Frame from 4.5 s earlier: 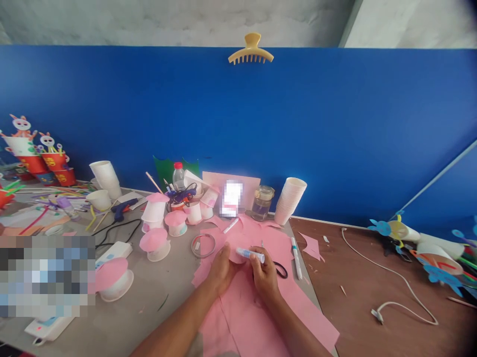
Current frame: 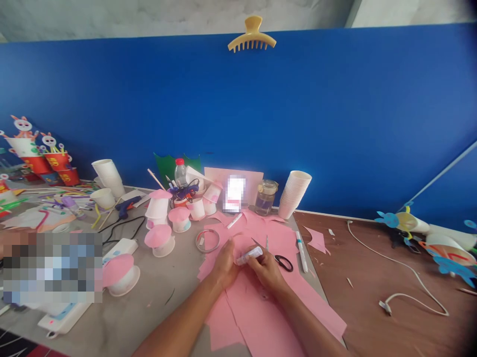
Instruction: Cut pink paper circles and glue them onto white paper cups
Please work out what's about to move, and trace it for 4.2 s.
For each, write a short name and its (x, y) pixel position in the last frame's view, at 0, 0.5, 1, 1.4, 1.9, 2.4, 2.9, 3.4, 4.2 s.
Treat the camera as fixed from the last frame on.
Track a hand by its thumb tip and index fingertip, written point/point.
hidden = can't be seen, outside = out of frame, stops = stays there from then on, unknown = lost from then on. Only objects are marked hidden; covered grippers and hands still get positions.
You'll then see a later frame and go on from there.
white glue tube: (250, 255) (250, 255) (272, 239) (268, 240) stops
left hand: (234, 235)/(243, 235) (234, 235)/(242, 237) (230, 232)/(243, 237) (231, 232)/(248, 234) (234, 233)/(251, 236) (242, 240)/(239, 247) (244, 241)/(235, 251) (239, 241)/(234, 247) (242, 242)/(234, 253)
right hand: (246, 254)/(245, 257) (245, 255)/(245, 257) (271, 238)/(266, 230) (257, 246)/(264, 230) (256, 248)/(259, 232) (261, 247)/(263, 230) (260, 247)/(262, 230) (259, 246)/(261, 231) (255, 246)/(257, 232)

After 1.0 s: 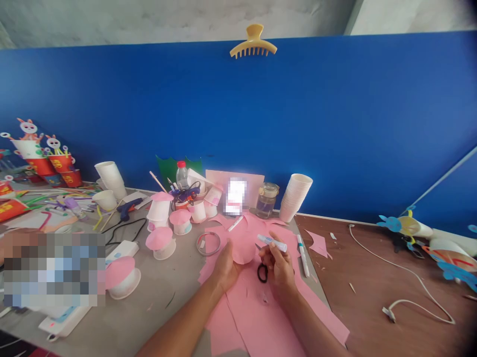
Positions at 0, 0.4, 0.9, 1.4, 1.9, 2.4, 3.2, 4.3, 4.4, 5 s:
white glue tube: (274, 243) (269, 244) (265, 245) (268, 244) (268, 244) (267, 244) (266, 246) (263, 247) stops
left hand: (231, 235)/(244, 240) (232, 235)/(249, 238) (236, 236)/(253, 239) (244, 243)/(240, 250) (245, 245)/(236, 254) (241, 245)/(235, 251) (243, 246)/(235, 257) (250, 250)/(247, 255) (252, 252)/(248, 255) (249, 249)/(243, 252)
right hand: (272, 242)/(267, 234) (258, 250)/(266, 234) (258, 252)/(261, 235) (262, 251)/(264, 233) (261, 250)/(263, 233) (260, 250)/(262, 234) (257, 249)/(258, 235) (257, 253)/(259, 237) (256, 253)/(259, 237) (254, 255)/(257, 237)

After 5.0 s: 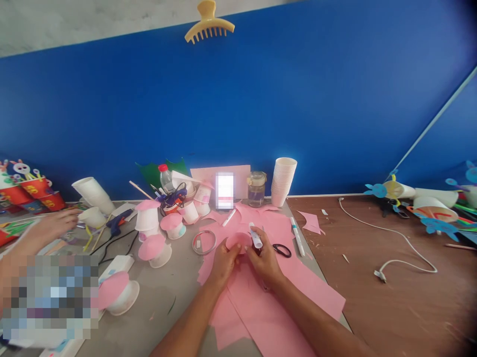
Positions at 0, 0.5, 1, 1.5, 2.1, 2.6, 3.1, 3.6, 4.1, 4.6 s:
pink paper circle: (239, 241) (242, 239) (242, 239) (242, 239) (242, 241) (241, 240) (241, 241) (241, 240) (233, 236) (228, 236)
left hand: (242, 242)/(238, 246) (245, 244)/(240, 248) (244, 243)/(241, 248) (243, 243)/(241, 248) (243, 242)/(242, 251) (247, 244)/(246, 255) (246, 244)/(246, 260) (246, 243)/(246, 256) (238, 239)/(241, 254) (235, 239)/(234, 245)

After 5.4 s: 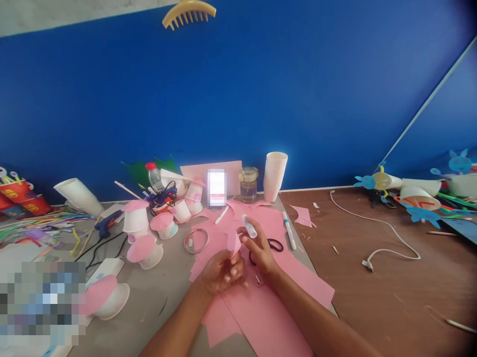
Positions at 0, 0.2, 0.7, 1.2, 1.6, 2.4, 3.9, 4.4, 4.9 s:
white glue tube: (250, 228) (245, 228) (249, 227) (252, 227) (257, 227) (234, 252) (241, 243) (248, 236) (254, 230)
pink paper circle: (233, 241) (238, 246) (236, 244) (239, 244) (232, 239) (223, 233) (223, 234) (226, 233) (231, 237)
left hand: (234, 250)/(232, 264) (239, 256)/(235, 272) (240, 250)/(247, 261) (230, 237)/(236, 235) (227, 236)/(224, 240) (221, 236)/(216, 242) (223, 237)/(216, 242) (223, 235)/(218, 239) (228, 237)/(225, 238)
right hand: (244, 237)/(245, 218) (246, 239)/(241, 220) (245, 232)/(243, 223) (244, 232)/(246, 219) (256, 227)/(253, 217) (231, 258)/(224, 245) (238, 247)/(234, 235) unknown

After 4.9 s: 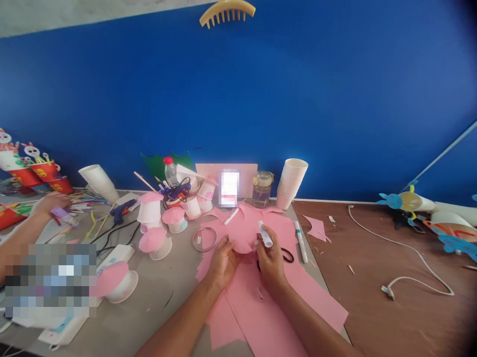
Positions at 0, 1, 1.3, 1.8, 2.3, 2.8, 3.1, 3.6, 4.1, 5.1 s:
white glue tube: (265, 236) (247, 247) (247, 247) (255, 244) (254, 245) (251, 247) (251, 246) (260, 243) (268, 237) (251, 246)
pink paper circle: (241, 240) (237, 243) (235, 246) (237, 247) (239, 248) (239, 247) (237, 245) (235, 247) (232, 245) (239, 248)
left hand: (238, 240)/(235, 241) (234, 236)/(245, 239) (232, 235)/(246, 237) (233, 236)/(241, 235) (234, 236)/(243, 236) (232, 235)/(239, 239) (230, 234)/(238, 236) (229, 233)/(234, 234) (227, 235)/(228, 234) (234, 236)/(243, 239)
right hand: (259, 241)/(262, 226) (251, 260)/(236, 244) (248, 258)/(239, 242) (252, 244)/(250, 239) (250, 244)/(248, 243) (246, 248)/(245, 251) (247, 248)/(245, 252) (258, 241)/(256, 242) (269, 233)/(264, 234) (246, 246)/(245, 250)

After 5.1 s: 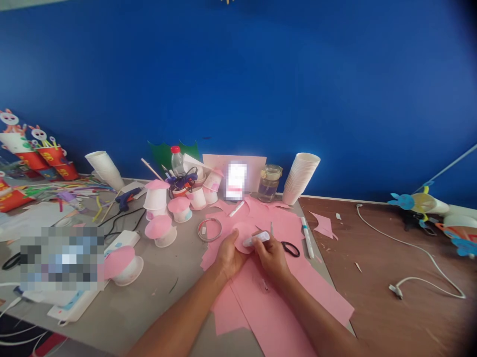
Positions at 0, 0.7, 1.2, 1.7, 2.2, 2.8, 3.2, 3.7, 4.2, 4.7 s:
white glue tube: (258, 238) (255, 241) (256, 240) (267, 238) (258, 240) (256, 243) (267, 240) (269, 238) (261, 239) (256, 242)
pink paper circle: (245, 239) (242, 238) (239, 237) (236, 235) (245, 239) (243, 239) (240, 236) (241, 237) (245, 239) (244, 241)
left hand: (240, 227)/(249, 231) (236, 227)/(245, 230) (232, 226)/(242, 224) (228, 225)/(235, 221) (238, 227)/(247, 230) (237, 227)/(247, 230) (235, 226)/(239, 228) (235, 226)/(241, 227) (240, 228)/(248, 229) (238, 228)/(250, 230)
right hand: (253, 237)/(251, 242) (252, 241)/(249, 244) (252, 242)/(251, 245) (264, 236)/(262, 239) (253, 240)/(252, 239) (252, 244)/(250, 246) (264, 238)/(262, 240) (267, 236)/(263, 236) (257, 239)/(255, 237) (252, 242)/(251, 244)

